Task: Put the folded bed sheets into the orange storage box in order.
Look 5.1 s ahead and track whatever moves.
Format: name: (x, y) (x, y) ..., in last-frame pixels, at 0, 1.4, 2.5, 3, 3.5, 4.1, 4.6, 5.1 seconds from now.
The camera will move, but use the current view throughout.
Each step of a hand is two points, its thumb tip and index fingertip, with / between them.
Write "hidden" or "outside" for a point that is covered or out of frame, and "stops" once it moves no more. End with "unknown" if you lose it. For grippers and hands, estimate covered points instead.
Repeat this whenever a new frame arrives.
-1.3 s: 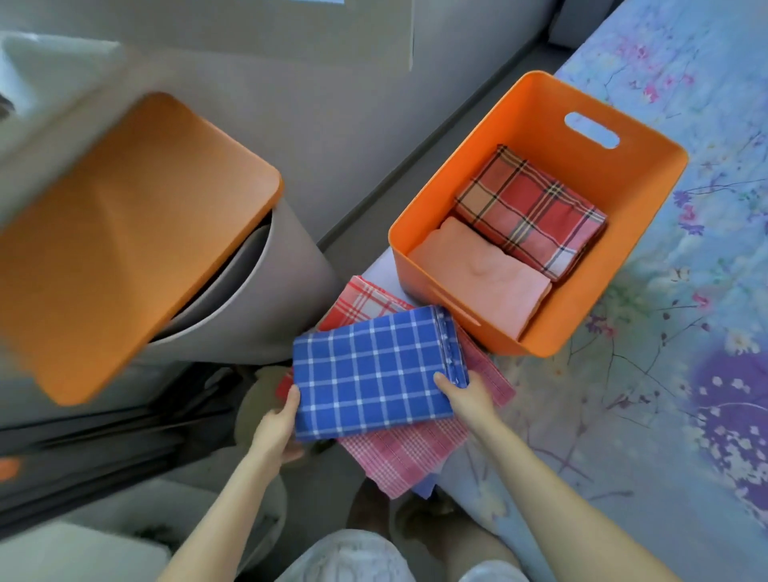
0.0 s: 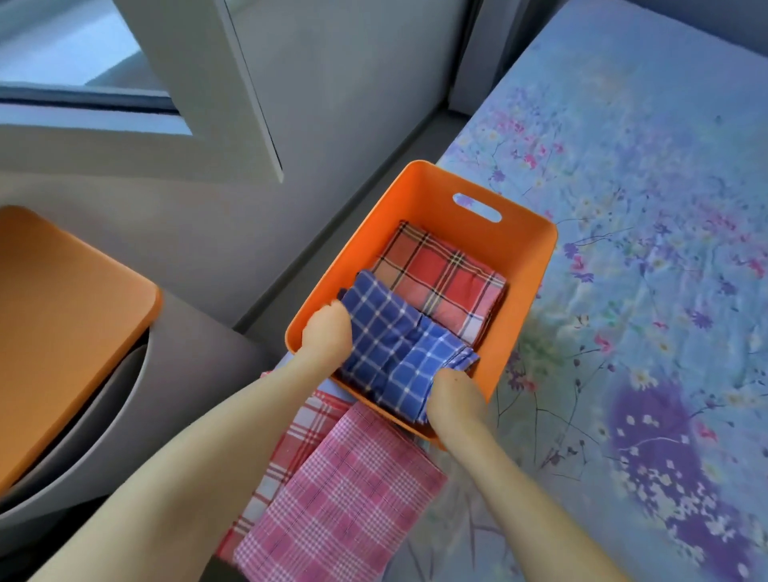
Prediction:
blue checked folded sheet: (402, 346) (399, 361) stops
pink plaid folded sheet: (342, 502) (342, 507) (336, 518) (458, 286) (448, 269) stops
red and white plaid folded sheet: (294, 450) (294, 450) (294, 450) (294, 450) (294, 450) (294, 450) (271, 476) (196, 528)
left hand: (337, 326)/(337, 310) (224, 445)/(228, 424) (199, 534)/(211, 519) (400, 238)/(393, 250) (399, 281)/(406, 242) (393, 259)/(403, 244) (278, 327)/(289, 313) (161, 455)/(153, 444)
right hand: (454, 396)/(442, 398) (403, 488)/(417, 468) (455, 569)/(450, 555) (506, 337)/(503, 327) (480, 328)/(474, 285) (436, 337)/(431, 336) (319, 430)/(341, 423) (240, 480)/(251, 483)

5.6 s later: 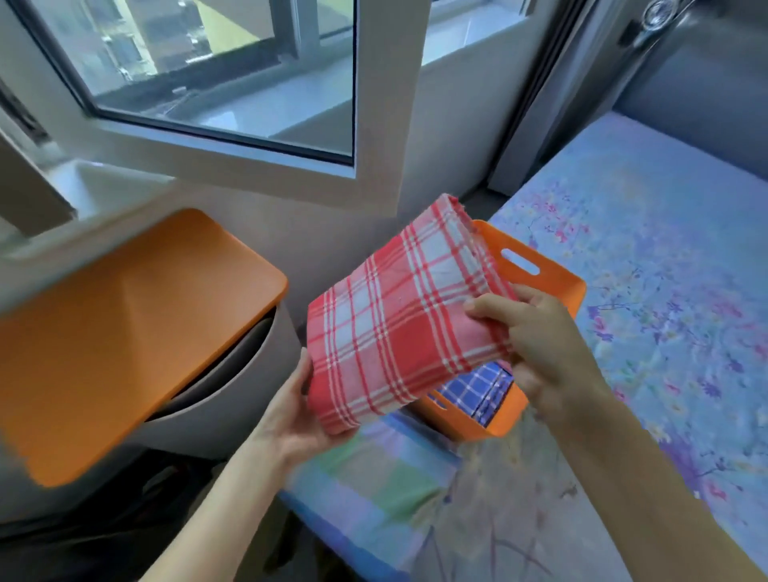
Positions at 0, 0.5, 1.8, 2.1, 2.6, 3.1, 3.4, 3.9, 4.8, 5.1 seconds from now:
red and white plaid folded sheet: (406, 318) (504, 294) (448, 362) (456, 352) (458, 368) stops
pastel checked folded sheet: (366, 492) (366, 492) (366, 492) (366, 492) (366, 492) (378, 487) (411, 542) outside (575, 254) (543, 252)
left hand: (325, 348)/(352, 370) (443, 263)/(434, 261) (395, 350)/(426, 324) (410, 340)/(429, 323) (411, 343)/(420, 335) (408, 453)/(458, 450) (409, 493)/(440, 486) (416, 528)/(422, 517) (557, 153)/(656, 71) (537, 168)/(591, 136)
right hand: (460, 307)/(464, 293) (545, 344)/(550, 357) (460, 409)/(468, 351) (478, 365)/(487, 346) (419, 502)/(423, 523) (398, 497)/(410, 504) (434, 556)/(454, 556) outside/(472, 571) (701, 192)/(699, 163) (640, 215)/(659, 206)

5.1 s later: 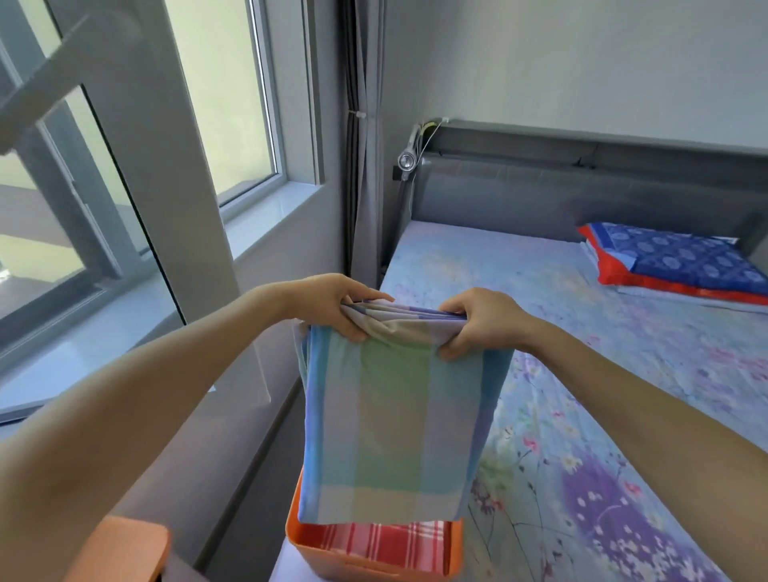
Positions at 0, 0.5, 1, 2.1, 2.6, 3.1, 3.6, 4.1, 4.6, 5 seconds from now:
pastel checked folded sheet: (396, 414) (388, 458) (388, 460) (396, 455) (396, 455) (396, 455) hidden hidden hidden hidden
orange box lid: (120, 552) (120, 552) (120, 552) (120, 552) outside outside (373, 478) (384, 467) (383, 458) (388, 454)
left hand: (364, 338)/(391, 299) (367, 400)/(363, 382) (358, 476)/(358, 455) outside outside outside (296, 466)/(290, 466) (316, 461)/(302, 459) (320, 449)/(306, 451) (329, 442)/(315, 444)
right hand: (446, 351)/(454, 338) (436, 393)/(435, 373) (372, 535)/(390, 462) outside outside (321, 542)/(312, 538) (437, 520)/(451, 481) (449, 494)/(460, 461) (448, 478)/(462, 448) (451, 470)/(463, 443)

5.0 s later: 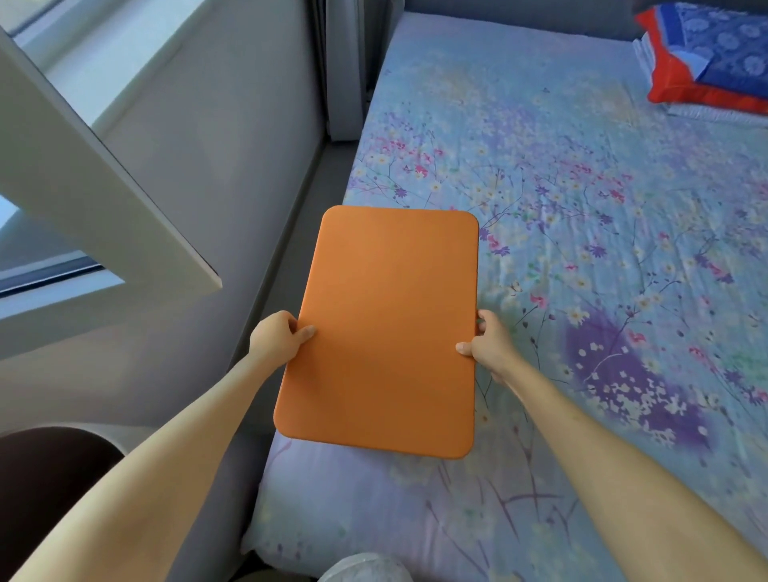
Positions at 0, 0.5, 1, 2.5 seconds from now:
orange box lid: (384, 326) (384, 342) (379, 353) (371, 387)
left hand: (313, 323)/(298, 324) (316, 323)/(297, 325) (315, 326)/(298, 332) (329, 212)/(330, 216)
right hand: (457, 345)/(471, 314) (462, 335)/(482, 323) (459, 322)/(468, 339) (459, 223)/(461, 234)

